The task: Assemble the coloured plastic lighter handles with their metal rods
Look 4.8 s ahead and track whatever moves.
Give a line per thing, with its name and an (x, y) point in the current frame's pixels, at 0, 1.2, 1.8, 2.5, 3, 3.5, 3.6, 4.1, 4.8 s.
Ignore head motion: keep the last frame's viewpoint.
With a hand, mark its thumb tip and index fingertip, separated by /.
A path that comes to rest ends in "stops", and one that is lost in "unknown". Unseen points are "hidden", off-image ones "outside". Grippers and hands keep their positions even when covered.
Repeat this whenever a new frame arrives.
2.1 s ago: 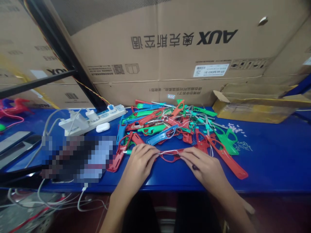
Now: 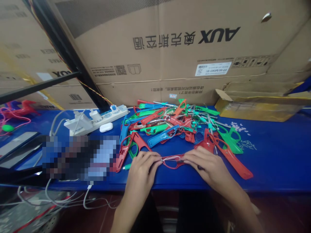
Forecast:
small dark-handled screwdriver: (200, 168) (197, 175) (197, 173) (196, 173) (196, 172) (196, 173) (196, 173) (196, 174) hidden
left hand: (160, 161)/(163, 161) (163, 164)/(164, 160) (171, 160)/(173, 160) (172, 158)/(172, 159) (160, 164)/(163, 157) (158, 163)/(162, 161) (158, 163)/(162, 161) (158, 163)/(161, 161) (159, 164)/(164, 158)
right hand: (186, 161)/(181, 161) (186, 164)/(179, 163) (185, 163)/(179, 162) (185, 163)/(180, 164) (185, 164)/(179, 163) (184, 163)/(180, 163) (184, 163)/(180, 163) (184, 164)/(180, 163) (184, 168)/(181, 163)

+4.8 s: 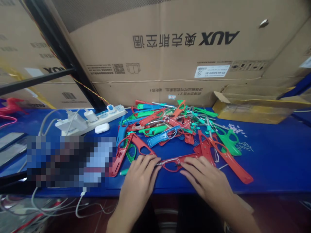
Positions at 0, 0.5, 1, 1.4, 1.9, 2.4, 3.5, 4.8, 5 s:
metal rod with green tip and wires: (141, 168) (140, 170) (140, 170) (139, 171) (137, 172) (142, 169) (149, 168) (141, 164) (141, 162)
small green plastic trigger: hidden hidden hidden hidden hidden hidden (160, 148) (170, 165) (171, 165)
left hand: (158, 168)/(163, 161) (159, 171)/(171, 161) (162, 171)/(171, 162) (163, 170)/(170, 161) (168, 172)/(168, 165) (165, 167)/(166, 155) (156, 140)/(156, 135) (166, 162)/(164, 164) (167, 162)/(164, 164)
right hand: (184, 171)/(181, 165) (183, 168)/(177, 159) (179, 171)/(176, 160) (176, 170)/(176, 161) (176, 174)/(174, 164) (179, 169)/(177, 163) (185, 167)/(181, 161) (181, 168)/(179, 168) (181, 168)/(180, 169)

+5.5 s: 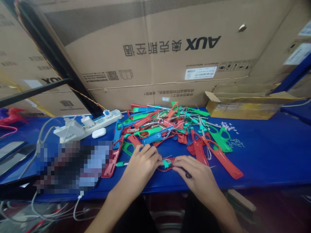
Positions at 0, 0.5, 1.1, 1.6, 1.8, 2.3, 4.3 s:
small dark-handled screwdriver: (188, 175) (188, 175) (188, 176) hidden hidden hidden (261, 123)
left hand: (164, 160)/(159, 162) (165, 163)/(162, 164) (163, 161)/(163, 163) (162, 165)/(162, 155) (159, 170)/(158, 157) (162, 172)/(163, 160) (134, 133)/(134, 131)
right hand: (175, 167)/(172, 167) (176, 167)/(169, 165) (179, 167)/(167, 162) (174, 169)/(167, 163) (175, 169)/(168, 163) (171, 173)/(169, 160) (240, 107)/(235, 102)

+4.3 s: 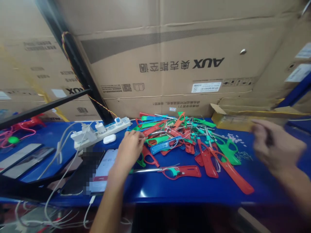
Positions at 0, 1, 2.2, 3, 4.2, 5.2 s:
small silver igniter piece: hidden (175, 115) (192, 133) (192, 134) (195, 137) (195, 138)
long red lighter handle: (233, 173) (233, 173) (233, 173) (233, 173) (228, 168) (208, 152)
green lighter handle: (229, 150) (229, 150) (229, 150) (229, 150) (229, 150) (221, 146)
small dark-handled screwdriver: (269, 137) (229, 136) (212, 132) (211, 134) hidden hidden
left hand: (143, 140)/(144, 138) (175, 118)/(176, 114) (188, 133)/(190, 134) (190, 137)/(192, 134) (194, 139)/(195, 135) (194, 140)/(195, 137)
right hand: (246, 121)/(241, 116) (221, 133)/(225, 135) (195, 131)/(196, 134) (195, 134)/(198, 130) (234, 178)/(224, 167) (229, 142)/(223, 140)

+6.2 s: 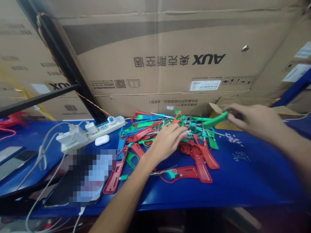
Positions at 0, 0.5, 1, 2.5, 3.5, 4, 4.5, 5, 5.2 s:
small silver igniter piece: (187, 132) (186, 127) (187, 130) (183, 166) (182, 165) (182, 164) stops
green lighter handle: (215, 120) (198, 123) (183, 126) stops
small dark-handled screwdriver: (237, 115) hidden hidden (196, 157) stops
left hand: (186, 134)/(188, 130) (184, 128)/(185, 123) (185, 135)/(182, 135) (170, 167)/(174, 169) (174, 165)/(176, 167) stops
right hand: (224, 115)/(222, 112) (183, 134)/(181, 127) (190, 130)/(188, 131) (190, 167)/(189, 169) (189, 167)/(189, 168) stops

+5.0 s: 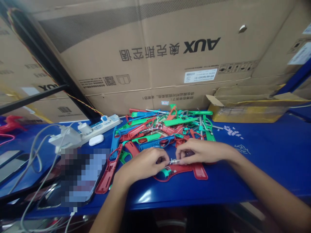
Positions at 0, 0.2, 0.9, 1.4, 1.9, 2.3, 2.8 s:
left hand: (167, 163)/(169, 166) (167, 162)/(168, 167) (167, 163)/(169, 169) (170, 166)/(172, 170) (167, 163)/(170, 168) (169, 163)/(171, 168) (169, 163)/(173, 159)

